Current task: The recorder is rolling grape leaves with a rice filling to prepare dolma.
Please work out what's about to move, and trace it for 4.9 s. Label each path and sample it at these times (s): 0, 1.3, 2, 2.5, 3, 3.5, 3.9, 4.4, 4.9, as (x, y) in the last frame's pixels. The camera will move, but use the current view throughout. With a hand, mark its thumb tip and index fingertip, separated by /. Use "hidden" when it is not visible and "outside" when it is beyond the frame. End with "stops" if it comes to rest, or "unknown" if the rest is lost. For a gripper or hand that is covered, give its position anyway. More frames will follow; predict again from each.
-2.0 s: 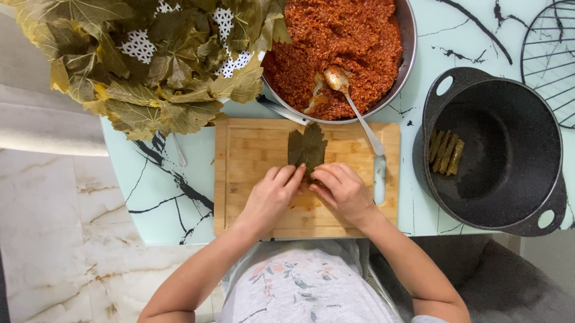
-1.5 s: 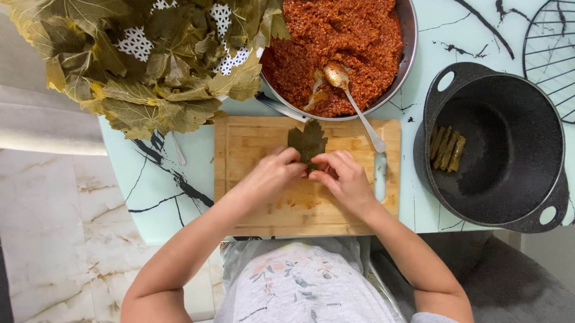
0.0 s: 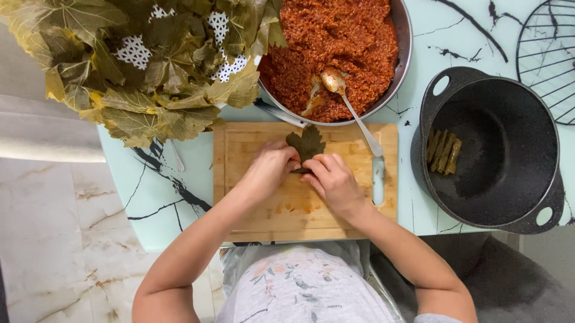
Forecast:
left hand: (297, 165)/(295, 160) (301, 153)/(292, 149) (291, 160)/(304, 133) (292, 160)/(304, 141) (291, 165)/(300, 155) (297, 162)/(300, 153) (300, 166)/(301, 156) (288, 159)/(299, 148) (289, 174)/(295, 161)
right hand: (304, 179)/(307, 164) (313, 177)/(311, 168) (305, 176)/(310, 164) (307, 167)/(309, 157) (307, 173)/(310, 156) (308, 163)/(311, 155) (310, 162)/(313, 152) (311, 162)/(313, 149) (309, 172)/(314, 161)

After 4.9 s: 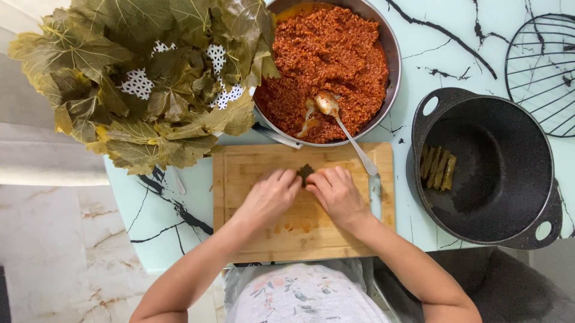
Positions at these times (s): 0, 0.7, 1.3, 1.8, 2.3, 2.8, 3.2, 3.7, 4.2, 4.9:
grape leaf wrapped around rice filling: (305, 175) (300, 173) (329, 181) (391, 193) (406, 191) (408, 201) (414, 198) (413, 198) (415, 204) hidden
left hand: (288, 190)/(295, 177) (282, 176)/(291, 163) (324, 178)/(331, 167) (379, 201)/(375, 173) (381, 195)/(383, 177) (378, 197)/(380, 183) (367, 195)/(371, 182) (409, 202)/(419, 191) (397, 205)/(396, 193) (362, 200)/(373, 192)
right hand: (308, 188)/(312, 177) (305, 182)/(306, 170) (338, 179)/(326, 173) (382, 201)/(398, 184) (411, 199)/(413, 189) (417, 203)/(415, 186) (420, 206)/(423, 197) (425, 208)/(429, 194) (424, 211)/(424, 202) (383, 212)/(397, 211)

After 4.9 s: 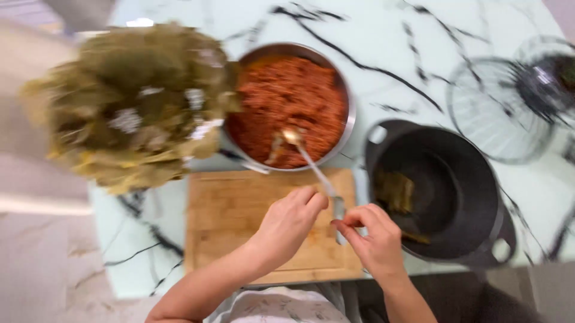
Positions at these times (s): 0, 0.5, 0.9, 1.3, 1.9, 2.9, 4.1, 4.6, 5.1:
loose green grape leaf: (137, 65) (137, 65) (137, 65) (137, 65) (111, 107) (102, 90) (74, 158) (82, 175) (72, 180)
left hand: (311, 218)/(318, 208) (211, 211)/(206, 185) (186, 229)/(187, 216) (182, 244)/(156, 215) (123, 134)/(91, 112) (81, 91)/(75, 86) (99, 155)/(87, 156) (74, 160)/(76, 152) (109, 175)/(97, 164)
right hand: (336, 224)/(347, 218) (243, 205)/(241, 181) (248, 193)/(222, 184) (190, 106)/(185, 97) (117, 83)/(117, 67) (90, 66)/(87, 59) (107, 156)/(89, 141) (119, 162)/(102, 156) (105, 179)/(82, 159)

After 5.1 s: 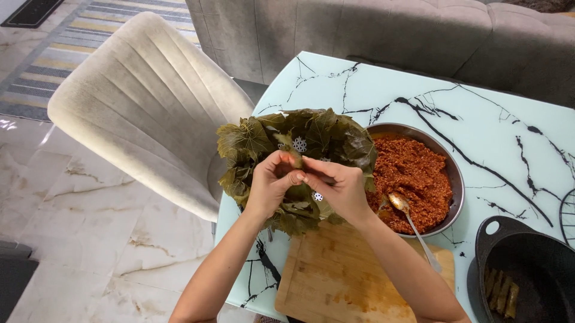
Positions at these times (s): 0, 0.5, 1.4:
loose green grape leaf: (296, 165) (302, 166) (306, 159)
left hand: (303, 174)/(298, 164) (303, 168)/(295, 170) (309, 163)/(299, 161)
right hand: (306, 175)/(305, 157) (308, 174)/(310, 154) (318, 169)/(316, 156)

